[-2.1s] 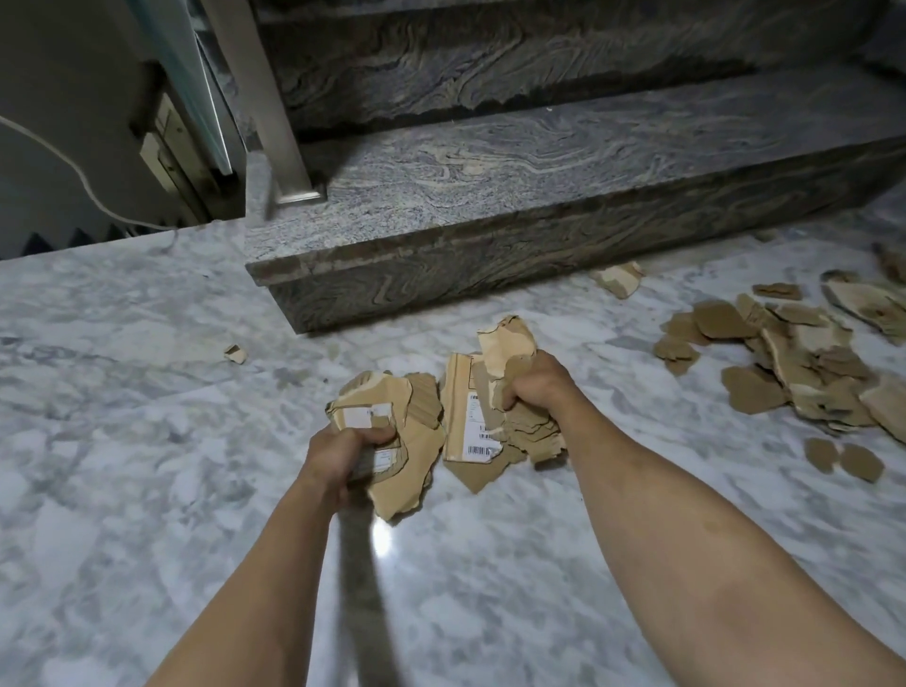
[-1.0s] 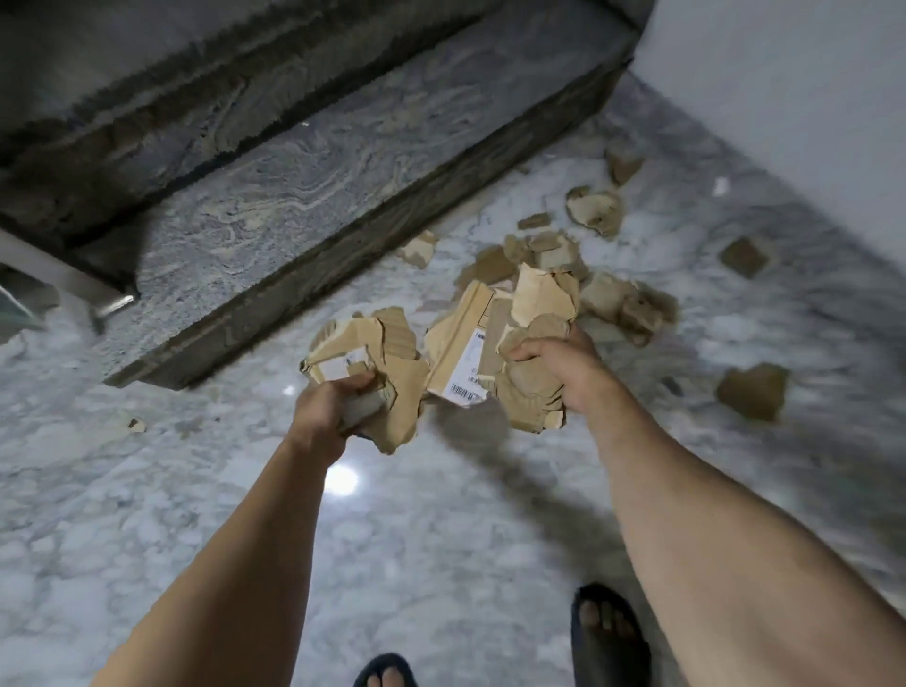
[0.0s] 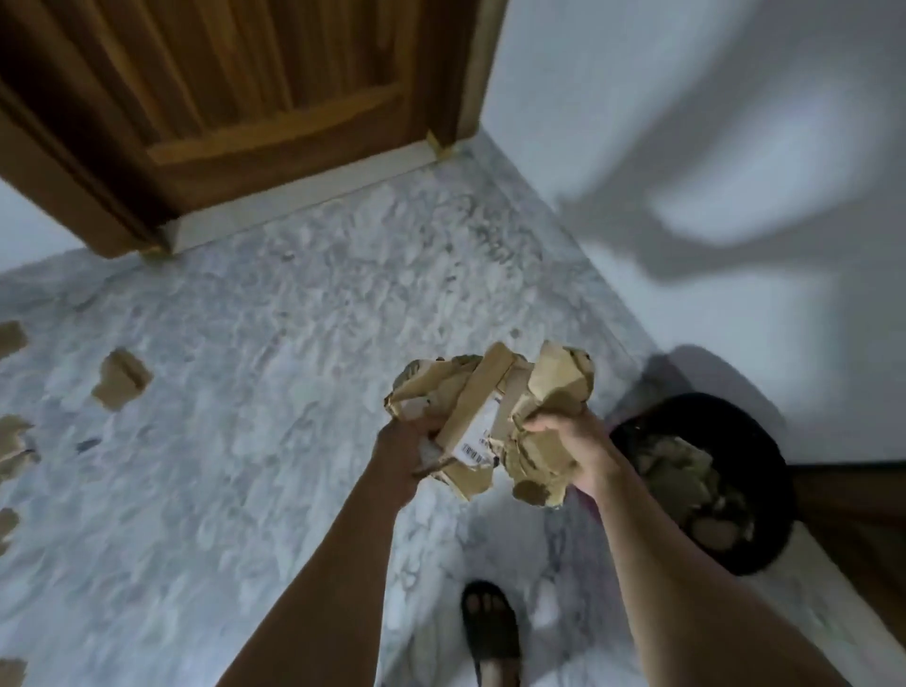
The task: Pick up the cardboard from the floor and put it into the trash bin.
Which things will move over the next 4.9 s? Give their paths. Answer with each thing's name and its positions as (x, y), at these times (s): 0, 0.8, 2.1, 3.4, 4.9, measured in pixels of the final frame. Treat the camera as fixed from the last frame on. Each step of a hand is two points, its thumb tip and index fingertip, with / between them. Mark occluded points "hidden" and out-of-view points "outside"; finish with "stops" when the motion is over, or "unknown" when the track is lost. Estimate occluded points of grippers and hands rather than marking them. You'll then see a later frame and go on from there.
bunch of torn cardboard with white label: (436, 416) (695, 447) hidden hidden hidden
bunch of torn cardboard with barcode label: (527, 416) (728, 483) hidden hidden hidden
left hand: (441, 429)/(446, 422) (744, 468)/(670, 442) outside outside outside
right hand: (521, 427)/(529, 415) (773, 492)/(765, 500) (27, 485)/(85, 438) outside outside

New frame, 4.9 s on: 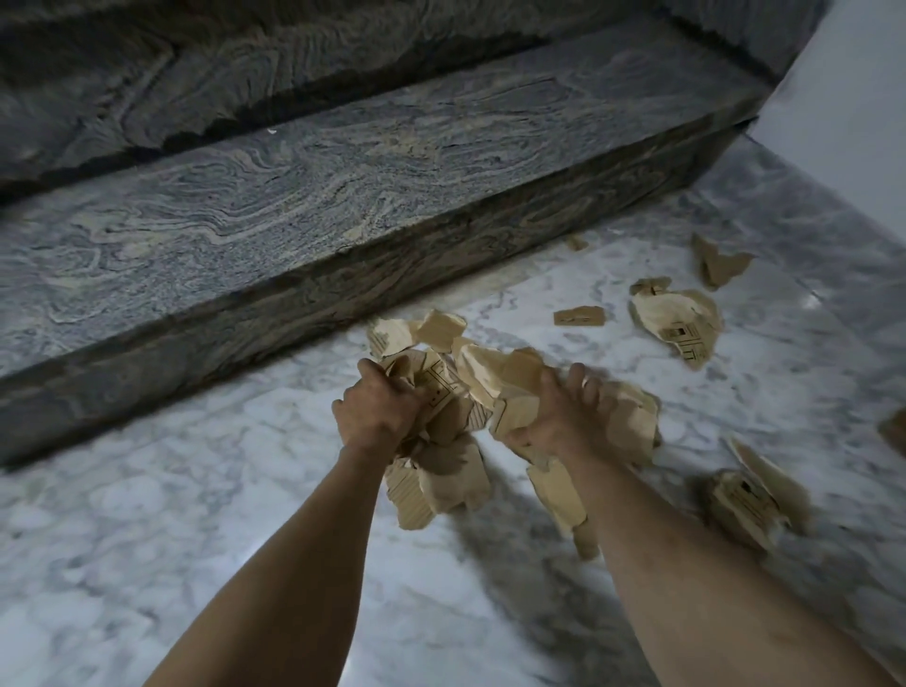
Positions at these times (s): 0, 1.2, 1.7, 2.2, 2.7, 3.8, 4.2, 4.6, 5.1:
bunch of brown cardboard scraps: (422, 397) (403, 404) (415, 406) (433, 389) (414, 375) (409, 419) (481, 503) (497, 495) (409, 452)
stack of tan cardboard scraps: (521, 388) (564, 363) (615, 413) (648, 401) (555, 392) (530, 361) (575, 452) (565, 467) (616, 480)
left hand: (428, 382)/(380, 378) (424, 374)/(407, 390) (453, 387)/(414, 387) (436, 385)/(412, 368) (437, 359)/(425, 354) (434, 406)/(418, 394) (521, 520)/(478, 472) (515, 501)/(482, 468) (435, 441)/(381, 424)
right hand: (504, 437)/(544, 372) (560, 344)/(570, 345) (594, 404)/(659, 405) (627, 398)/(664, 382) (533, 394)/(579, 372) (514, 369)/(543, 329) (545, 457)/(571, 435) (570, 479)/(593, 427) (587, 471)/(603, 457)

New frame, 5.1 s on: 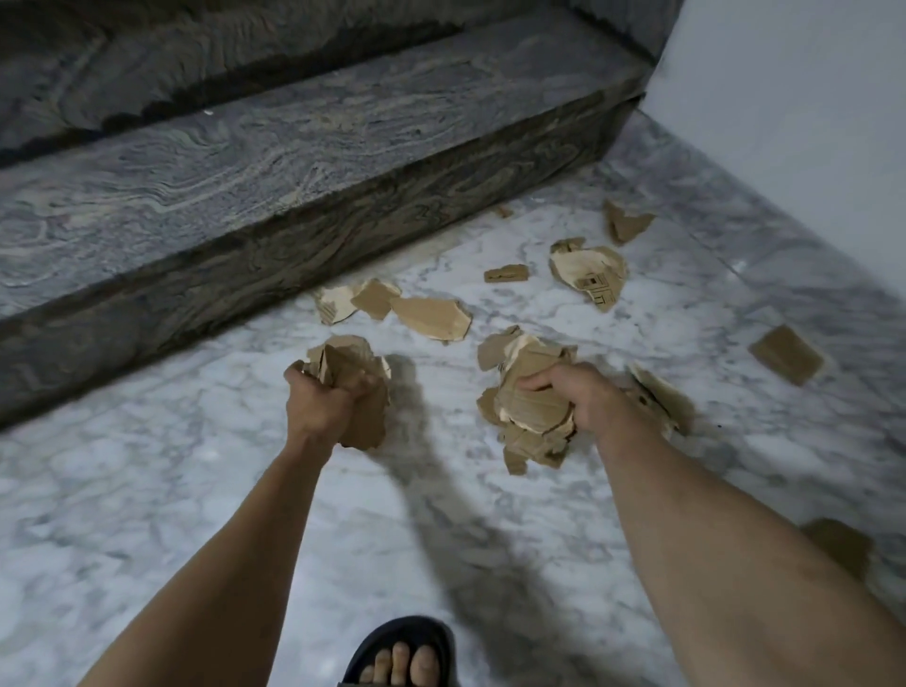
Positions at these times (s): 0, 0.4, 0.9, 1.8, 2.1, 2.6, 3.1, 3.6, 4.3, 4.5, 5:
bunch of brown cardboard scraps: (354, 391) (360, 403) (366, 392) (351, 311) (379, 314) (380, 303) (402, 369) (557, 447) (560, 480) (560, 483) (580, 479)
stack of tan cardboard scraps: (532, 399) (499, 416) (506, 381) (484, 322) (438, 339) (514, 307) (490, 371) (647, 420) (635, 431) (640, 438) (654, 456)
left hand: (375, 376)/(328, 371) (364, 388)/(326, 379) (383, 402)/(362, 358) (373, 305)/(354, 307) (407, 302)/(376, 300) (394, 306)/(385, 294) (425, 375)/(421, 352) (604, 453)/(569, 410) (587, 489)/(557, 444) (583, 488)/(555, 447) (616, 498)/(584, 453)
right hand: (506, 391)/(524, 386) (488, 412)/(522, 381) (481, 375)/(546, 341) (454, 318)/(488, 287) (429, 340)/(444, 296) (489, 303)/(520, 260) (480, 384)/(495, 332) (616, 410)/(683, 365) (626, 452)/(667, 398) (628, 462)/(668, 414) (646, 467)/(696, 436)

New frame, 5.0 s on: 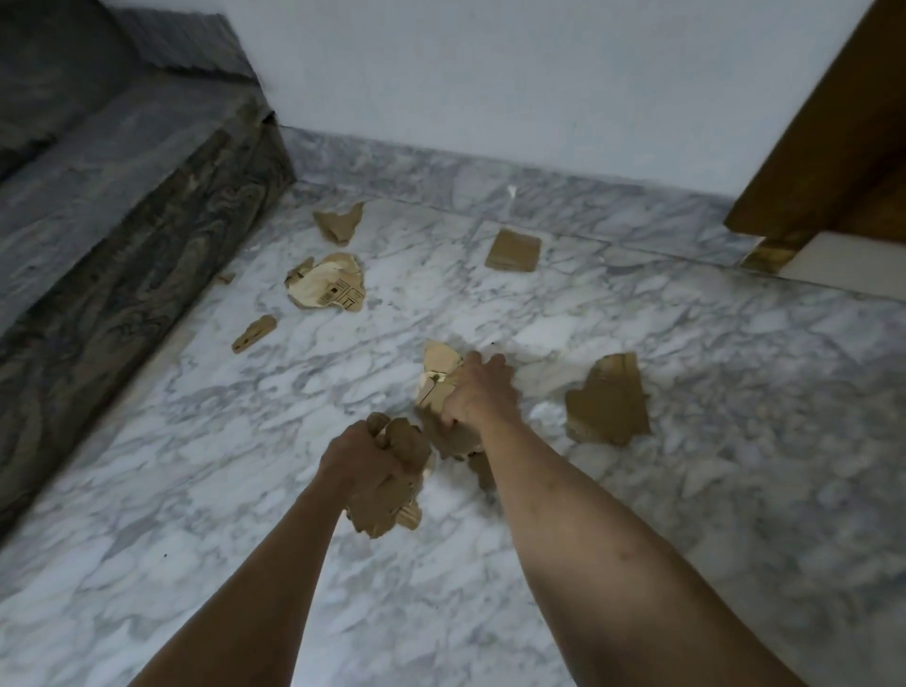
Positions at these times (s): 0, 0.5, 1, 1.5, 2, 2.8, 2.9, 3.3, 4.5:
bunch of brown cardboard scraps: (391, 476) (440, 447) (522, 470) (497, 435) (370, 336) (339, 275) (340, 278) (340, 288) (264, 326)
stack of tan cardboard scraps: (452, 405) (559, 365) (602, 417) (590, 412) (525, 309) (510, 253) (511, 259) (514, 278) (332, 229)
left hand: (418, 472)/(393, 446) (459, 452)/(455, 427) (538, 442)/(533, 416) (509, 421)/(494, 407) (386, 325)/(378, 315) (344, 252)/(328, 262) unknown
right hand: (448, 420)/(475, 364) (525, 360)/(546, 348) (561, 413)/(624, 379) (571, 403)/(657, 382) (491, 299)/(515, 293) (478, 244)/(505, 245) unknown

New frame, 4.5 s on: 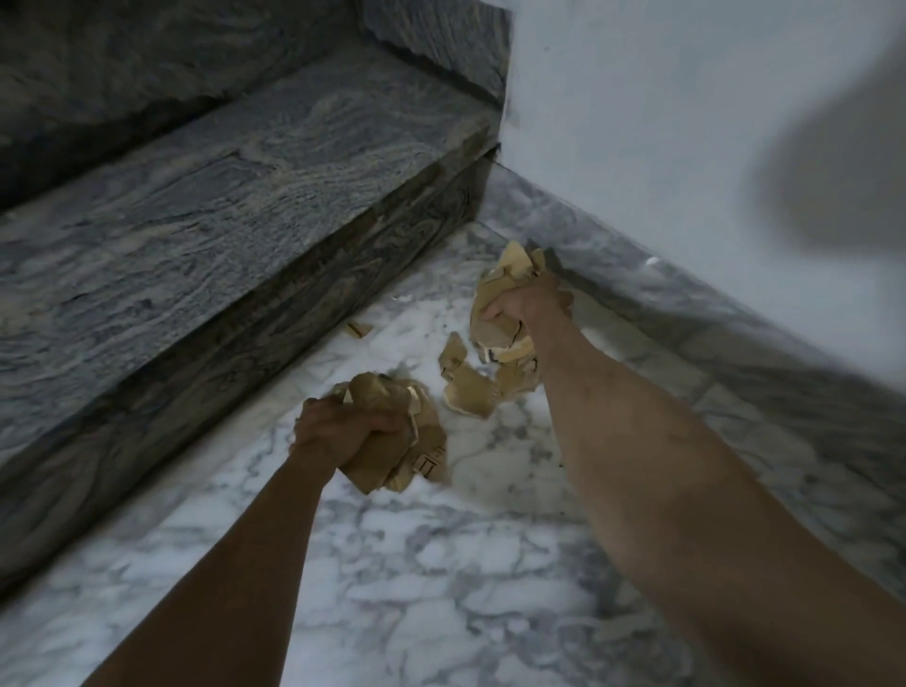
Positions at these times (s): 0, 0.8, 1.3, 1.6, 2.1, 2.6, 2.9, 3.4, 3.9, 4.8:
bunch of brown cardboard scraps: (392, 431) (397, 432) (396, 434) (398, 432) (399, 433) (392, 432) (395, 442) (411, 428) (595, 423) hidden
stack of tan cardboard scraps: (508, 314) (520, 333) (502, 331) (504, 335) (521, 346) (467, 404) (462, 404) (561, 402) outside hidden
left hand: (413, 413)/(360, 405) (405, 412)/(332, 393) (405, 417)/(348, 398) (407, 413)/(350, 398) (401, 412)/(343, 398) (410, 413)/(351, 400) (401, 418)/(348, 409) (425, 410)/(383, 405) (615, 397)/(569, 393) unknown
right hand: (475, 307)/(549, 285) (488, 331)/(499, 321) (473, 315)/(538, 303) (474, 323)/(526, 304) (484, 357)/(497, 309) (471, 437)/(455, 340) (467, 438)/(454, 353) (522, 404)/(535, 362) outside/(876, 386) unknown

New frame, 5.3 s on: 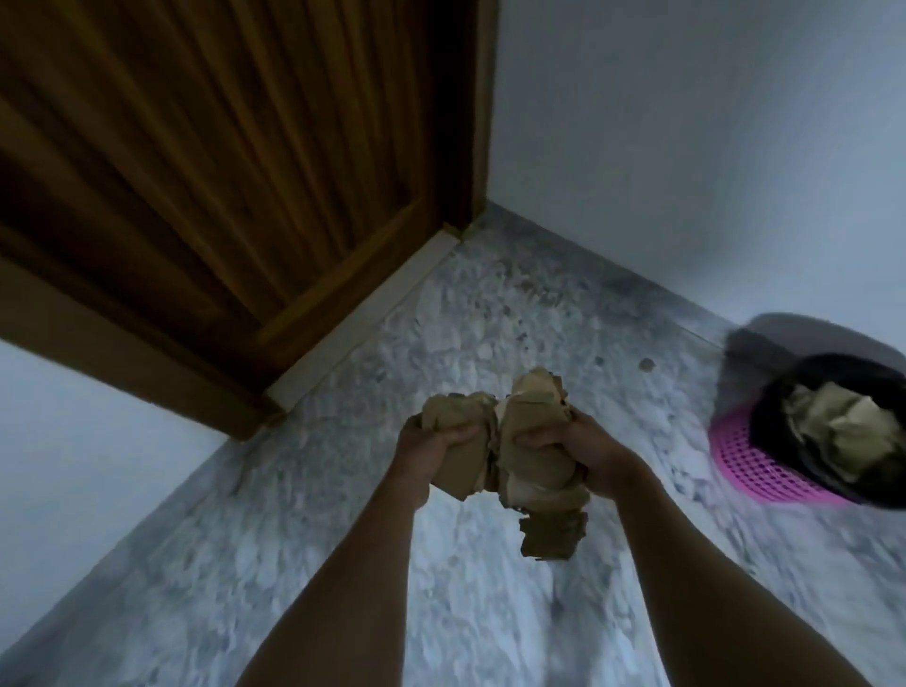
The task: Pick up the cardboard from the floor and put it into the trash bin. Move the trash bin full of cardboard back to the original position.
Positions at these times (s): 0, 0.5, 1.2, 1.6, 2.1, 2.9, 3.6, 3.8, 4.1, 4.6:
bunch of brown cardboard scraps: (462, 442) (868, 433) (855, 398) hidden hidden hidden hidden hidden hidden hidden
stack of tan cardboard scraps: (542, 456) outside outside hidden hidden hidden hidden hidden hidden hidden
pink trash bin with black liner: (824, 433) (824, 433) (824, 433) (832, 438) (816, 441) outside outside hidden hidden hidden
left hand: (482, 428)/(464, 420) outside/(846, 405) (887, 405)/(850, 396) (837, 393)/(820, 398) (791, 389)/(774, 382) outside outside unknown
right hand: (518, 444)/(513, 413) outside outside outside outside outside unknown

